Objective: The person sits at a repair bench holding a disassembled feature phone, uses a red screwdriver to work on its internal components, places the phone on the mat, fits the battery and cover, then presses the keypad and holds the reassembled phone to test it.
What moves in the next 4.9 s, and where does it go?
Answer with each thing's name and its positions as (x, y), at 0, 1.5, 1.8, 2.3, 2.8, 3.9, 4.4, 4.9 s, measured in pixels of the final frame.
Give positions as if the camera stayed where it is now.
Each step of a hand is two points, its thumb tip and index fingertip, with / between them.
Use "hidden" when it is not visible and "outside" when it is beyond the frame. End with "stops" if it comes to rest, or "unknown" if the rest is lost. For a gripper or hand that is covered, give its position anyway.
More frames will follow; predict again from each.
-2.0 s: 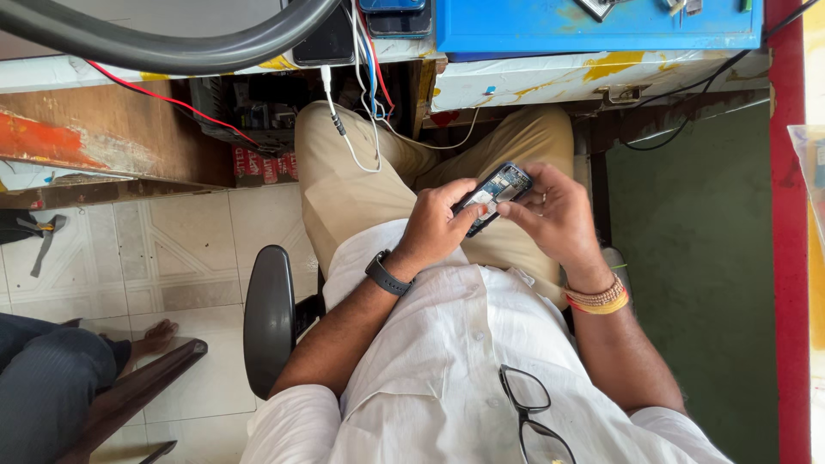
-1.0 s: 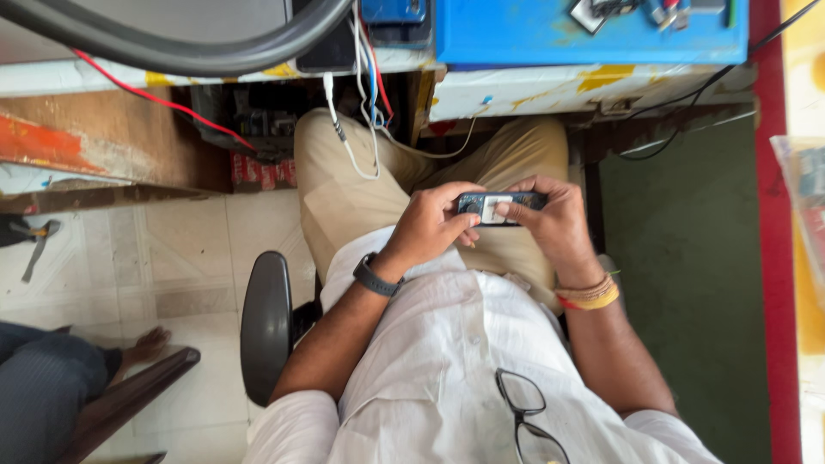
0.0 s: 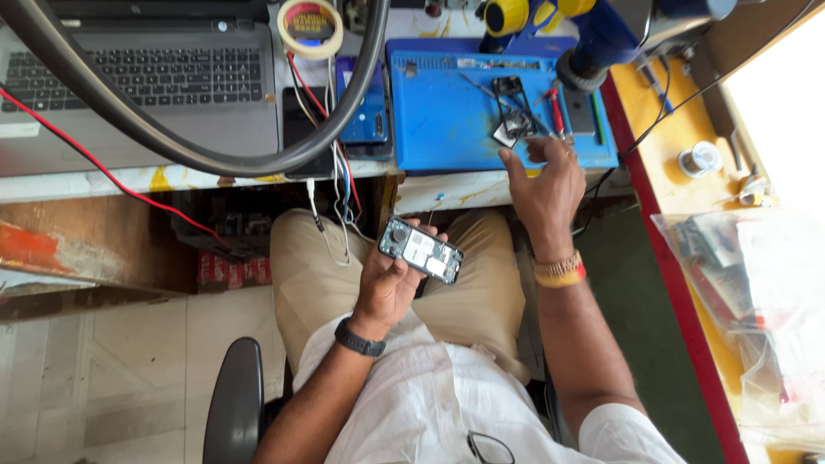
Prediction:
black feature phone body: (420, 250) (387, 227) (390, 232) (403, 245) (415, 253) (433, 248) stops
black plastic phone back frame: (513, 108) (426, 227) (430, 235) (439, 256) (465, 240) (433, 247) stops
left hand: (399, 264)/(414, 224) (415, 249)/(408, 201) (416, 250)/(417, 208) (428, 265)/(430, 228) (373, 238)/(423, 220) (394, 244)/(432, 210) (390, 245)/(412, 206) (393, 249)/(414, 212)
right hand: (502, 154)/(528, 143) (457, 247)/(465, 221) (458, 244)/(461, 219) (509, 243)/(475, 260) (496, 245)/(467, 239) (442, 278)/(424, 246) (444, 281)/(421, 250) (443, 282)/(420, 251)

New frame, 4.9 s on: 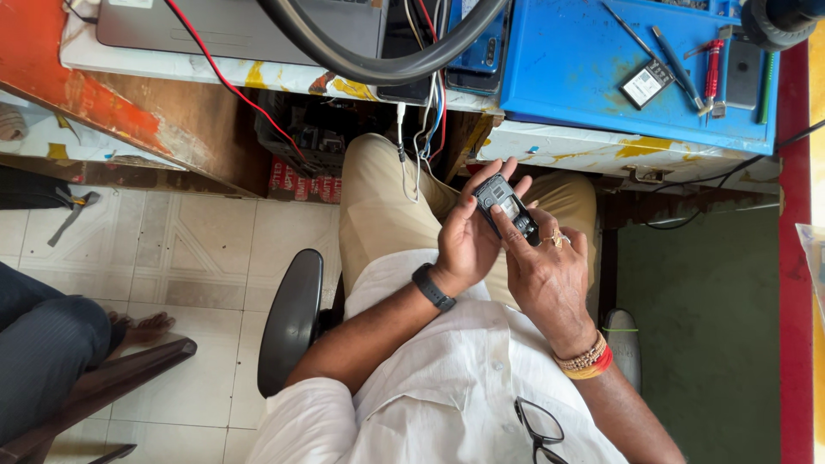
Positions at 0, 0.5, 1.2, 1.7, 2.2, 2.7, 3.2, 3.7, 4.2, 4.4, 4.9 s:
black feature phone body: (507, 213) (498, 223) (497, 223) (495, 226) (500, 225) (504, 229) (543, 206) (550, 205) (549, 198) (543, 203) (512, 246)
black plastic phone back frame: (507, 211) (498, 223) (497, 223) (495, 226) (500, 225) (504, 229) (543, 206) (550, 205) (549, 198) (543, 203) (512, 246)
left hand: (465, 198)/(496, 163) (483, 208)/(493, 213) (482, 204)/(489, 212) (479, 200)/(484, 212) (478, 195)/(485, 204) (486, 217)/(494, 212) (526, 201)/(534, 197) (535, 216)/(534, 193) (533, 214)/(535, 188) (530, 218)/(532, 192) (499, 238)/(503, 232)
right hand: (509, 244)/(494, 207) (514, 256)/(486, 221) (523, 260)/(482, 224) (510, 261)/(476, 226) (504, 251)/(506, 214) (534, 251)/(529, 238) (578, 203)/(568, 211) (585, 194)/(570, 206) (565, 210)/(561, 206) (558, 214)/(552, 212) (535, 251)/(531, 244)

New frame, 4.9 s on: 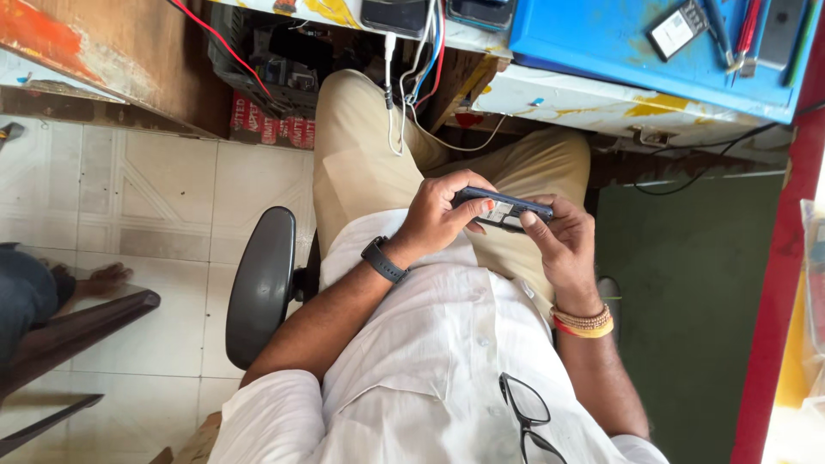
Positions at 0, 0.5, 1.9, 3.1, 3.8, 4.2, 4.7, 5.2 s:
black feature phone body: (503, 210) (519, 205) (490, 162) (578, 25) stops
black plastic phone back frame: (503, 210) (519, 205) (490, 162) (578, 25) stops
phone battery with white label: (677, 30) (677, 30) (677, 30) (677, 30) (629, 12) outside stops
left hand: (491, 202)/(495, 195) (495, 222)/(507, 192) (460, 146)/(478, 106) (501, 118)/(502, 100) (478, 153)/(481, 137) (425, 157)/(429, 141) (439, 167)/(439, 155) (434, 168)/(434, 156)
right hand: (527, 217)/(522, 209) (549, 194)/(523, 192) (468, 225)/(522, 162) (603, 70)/(662, 57) (588, 61)/(643, 15) (641, 42)/(658, 15) (609, 26)/(613, 29) (668, 76)/(682, 69)

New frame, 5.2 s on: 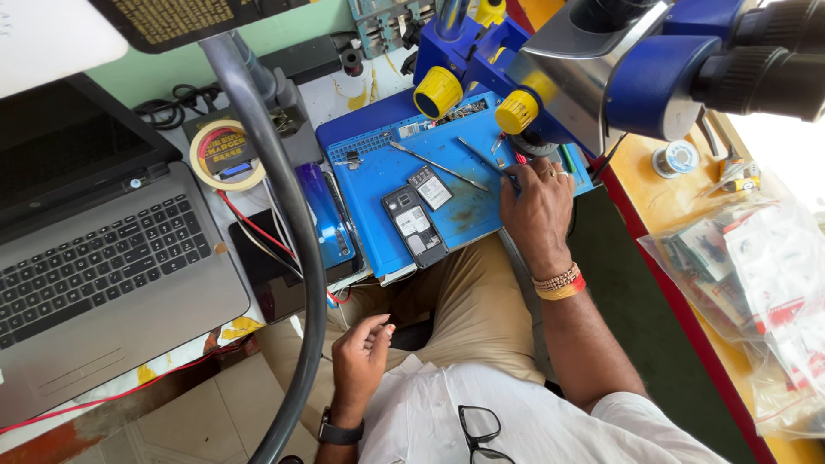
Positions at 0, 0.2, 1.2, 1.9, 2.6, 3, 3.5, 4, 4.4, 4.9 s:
red screwdriver: (522, 159) (522, 159) (522, 159) (510, 150) (615, 164) (613, 147) (638, 78) (535, 143) (512, 144) (510, 143)
metal tweezers: (483, 159) (482, 149) (462, 134) stops
blue and silver microscope head: (593, 75) (593, 75) (593, 75) (593, 75) (602, 76) (603, 70) (634, 25) (614, 25) stops
left hand: (391, 328)/(385, 317) (392, 331)/(387, 319) (396, 342)/(388, 330) (403, 346)/(396, 332) (425, 331)/(420, 318) (422, 326)/(416, 313) (399, 365)/(393, 358) (380, 370)/(377, 365) stops
right hand: (504, 180)/(510, 170) (507, 165)/(510, 153) (538, 146)/(548, 135) (513, 154)/(523, 140) (579, 142)/(613, 138) (566, 118)/(612, 106) (596, 59)/(627, 58) (527, 148)/(561, 123) (504, 148)/(527, 121) (505, 145)/(528, 120)

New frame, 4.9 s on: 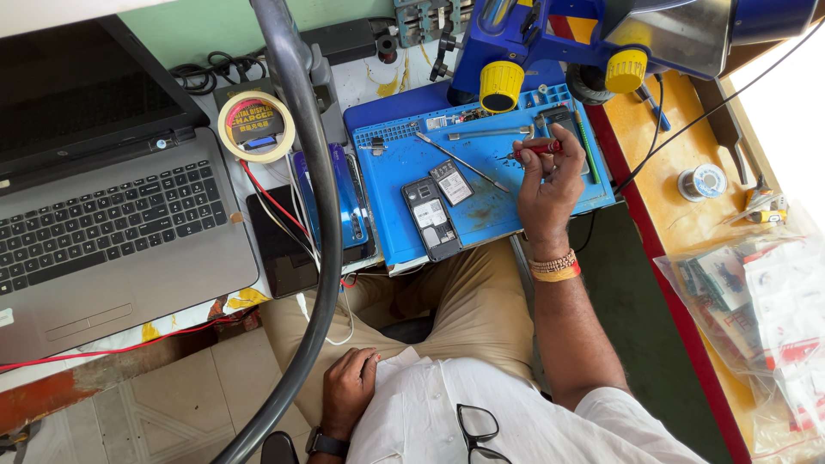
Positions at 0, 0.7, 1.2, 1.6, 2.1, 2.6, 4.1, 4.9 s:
red screwdriver: (536, 147) (542, 148) (511, 162) (496, 179) (489, 207) (487, 212) (458, 160) (444, 165)
left hand: (376, 355)/(374, 350) (379, 355)/(376, 350) (413, 356)/(412, 350) (423, 270)/(432, 256) (421, 219)/(441, 215) (424, 221)/(432, 220) (468, 256)/(447, 228) (455, 236)/(451, 212)
right hand: (529, 149)/(555, 126) (535, 150)/(566, 126) (502, 163)/(533, 136) (485, 179)/(519, 150) (479, 206)/(518, 177) (476, 214)/(510, 185) (447, 159)/(471, 125) (433, 165)/(445, 137)

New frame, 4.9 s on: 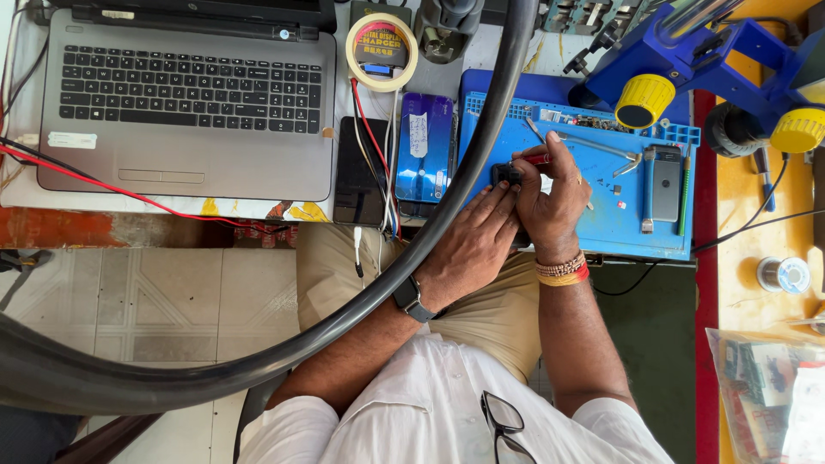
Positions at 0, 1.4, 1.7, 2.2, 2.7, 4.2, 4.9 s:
red screwdriver: (534, 160) (524, 156) (532, 154) (523, 154) (519, 149) (501, 151) (495, 152)
left hand: (511, 233)/(516, 209) (512, 231)/(514, 209) (509, 233)/(517, 204) (511, 244)/(514, 206) (511, 248)/(512, 209) (488, 239)/(498, 214) (482, 237)/(495, 213)
right hand: (520, 157)/(551, 133) (516, 156)/(536, 128) (518, 148)/(533, 118) (506, 150)/(517, 120) (507, 146)/(514, 111) (484, 159)/(504, 116) (482, 160)/(512, 118)

